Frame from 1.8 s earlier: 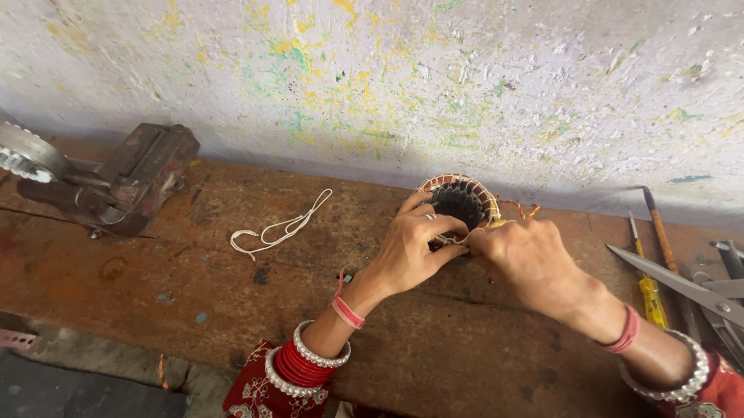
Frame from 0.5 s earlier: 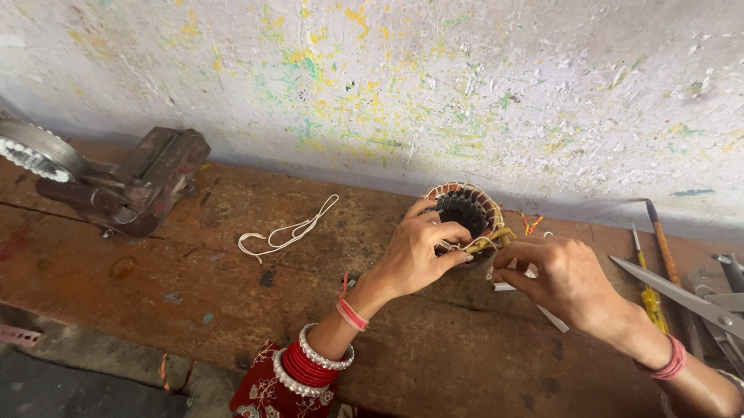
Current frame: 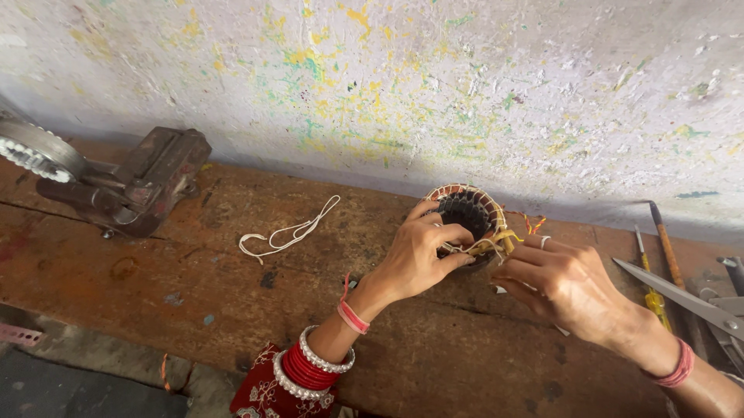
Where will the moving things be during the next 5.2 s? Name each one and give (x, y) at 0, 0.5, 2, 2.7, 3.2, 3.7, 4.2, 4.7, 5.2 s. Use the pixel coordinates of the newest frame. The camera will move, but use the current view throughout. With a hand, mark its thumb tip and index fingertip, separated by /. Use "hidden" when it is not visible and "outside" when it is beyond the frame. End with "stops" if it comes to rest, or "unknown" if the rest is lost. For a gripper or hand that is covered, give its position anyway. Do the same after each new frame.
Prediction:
white lacing thread with needle: (493, 250) (485, 243) (489, 242) (481, 251) (465, 206) (472, 257) (472, 261) (473, 260) (475, 237)
right hand: (505, 290)/(501, 276) (497, 275)/(487, 261) (472, 229)/(473, 226) (462, 201)/(470, 198) (487, 142)/(495, 138) (462, 217)/(457, 209) (470, 252)/(459, 239) (466, 250)/(467, 241) (496, 226)/(488, 216)

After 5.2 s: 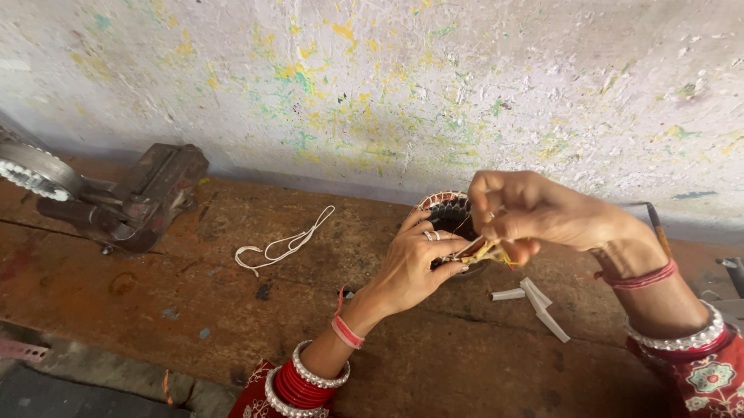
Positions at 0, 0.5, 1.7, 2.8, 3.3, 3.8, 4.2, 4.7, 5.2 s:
white lacing thread with needle: (472, 244) (461, 220) (464, 230) (465, 232) (475, 222) (487, 228) (493, 220) (476, 240) (491, 231)
left hand: (464, 267)/(470, 247) (466, 265)/(472, 248) (464, 267)/(469, 248) (465, 268)/(468, 250) (463, 266)/(460, 244) (464, 266)/(456, 248) (466, 265)/(473, 242) (469, 265)/(472, 207) (466, 266)/(474, 210)
right hand: (493, 232)/(484, 222) (478, 196)/(471, 196) (471, 202)/(459, 206) (473, 222)/(464, 213) (499, 164)/(491, 167) (511, 157)/(505, 163) (504, 147)/(501, 152) (463, 197)/(457, 199) (482, 182)/(482, 182)

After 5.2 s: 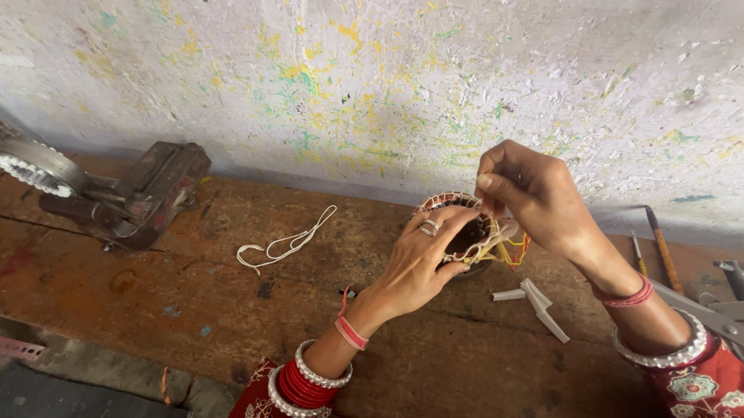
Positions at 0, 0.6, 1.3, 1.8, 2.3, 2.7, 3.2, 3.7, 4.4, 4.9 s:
white lacing thread with needle: (492, 232) (479, 208) (481, 208) (481, 233) (467, 230) (492, 214) (515, 237) (486, 247) (466, 256) (470, 243)
left hand: (466, 267)/(475, 211) (465, 269)/(464, 245) (466, 268)/(462, 210) (467, 267)/(458, 198) (468, 268)/(463, 217) (464, 269)/(458, 230) (466, 266)/(466, 255) (466, 267)/(462, 257) (468, 272)/(463, 254) (477, 269)/(469, 251)
right hand: (482, 183)/(483, 183) (528, 127)/(525, 134) (558, 116)/(551, 121) (498, 184)/(492, 181) (481, 221)/(479, 214) (522, 164)/(520, 172) (503, 173)/(505, 196) (485, 272)/(485, 254) (479, 256)/(477, 260) (469, 220)/(466, 241)

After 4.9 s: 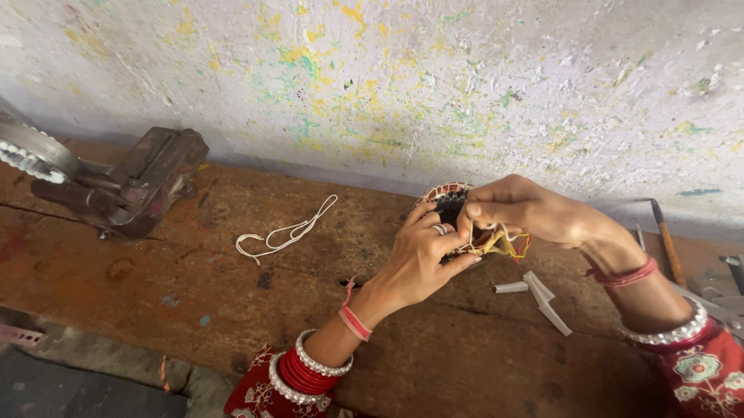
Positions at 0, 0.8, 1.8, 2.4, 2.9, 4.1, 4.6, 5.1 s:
white lacing thread with needle: (472, 235) (465, 250) (472, 256) (459, 226) (455, 232) (455, 226) stops
left hand: (478, 260)/(470, 242) (474, 258)/(459, 245) (476, 261)/(457, 248) (457, 275)/(450, 244) (459, 256)/(456, 241) (452, 244)/(447, 237) (458, 270)/(459, 248) (460, 251)/(461, 240)
right hand: (471, 211)/(468, 232) (467, 256)/(482, 273) (471, 284)/(461, 274) (456, 177)/(464, 203) (449, 187)/(460, 211) (447, 187)/(459, 210) stops

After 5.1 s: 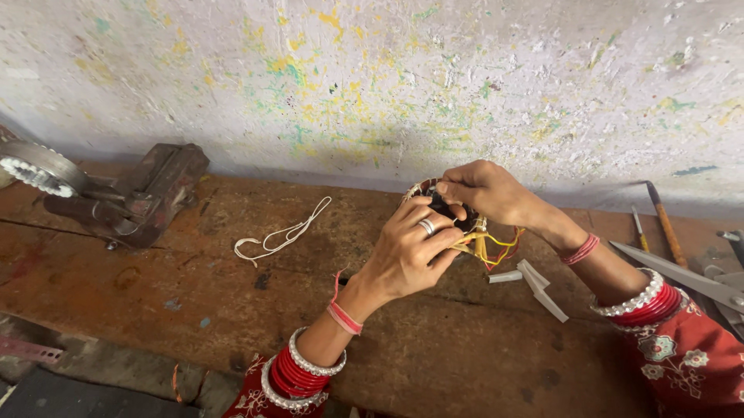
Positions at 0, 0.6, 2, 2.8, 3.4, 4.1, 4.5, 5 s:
white lacing thread with needle: (455, 222) (457, 220) (455, 215) (460, 242) (459, 239) (483, 226) (485, 223) (471, 236)
left hand: (458, 247)/(458, 236) (464, 246)/(458, 242) (461, 251)/(469, 243) (460, 245)/(448, 216) (461, 248)/(449, 226) (459, 247)/(450, 239) stops
right hand: (443, 188)/(451, 207) (444, 187)/(451, 207) (455, 182)/(454, 199) (475, 240)/(467, 233) (470, 273)/(465, 233) (475, 245)/(465, 224) (510, 203)/(509, 179) (481, 243)/(468, 231)

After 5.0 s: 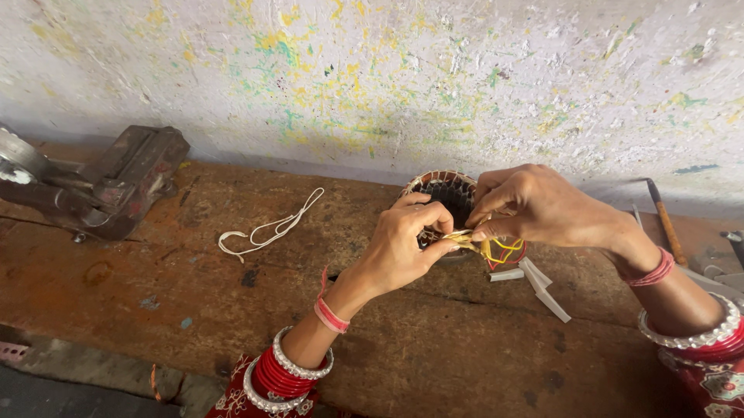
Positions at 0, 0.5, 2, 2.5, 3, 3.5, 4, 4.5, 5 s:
white lacing thread with needle: (467, 231) (461, 224) (481, 215) (483, 211) (479, 219) (528, 189) (533, 201) (492, 212) (462, 197)
left hand: (456, 243)/(444, 231) (455, 243)/(446, 227) (447, 226)/(441, 227) (448, 224)/(443, 225) (448, 217)/(447, 221) (446, 219)/(442, 223) (441, 211)/(442, 221) (439, 203)/(441, 214) (444, 196)/(445, 207)
right hand: (477, 238)/(465, 225) (487, 220)/(479, 218) (508, 172)/(506, 157) (512, 181)/(501, 166) (522, 183)/(505, 170) (641, 126)/(646, 96) (603, 172)/(601, 145) (543, 166)/(547, 157) (472, 199)/(462, 179)

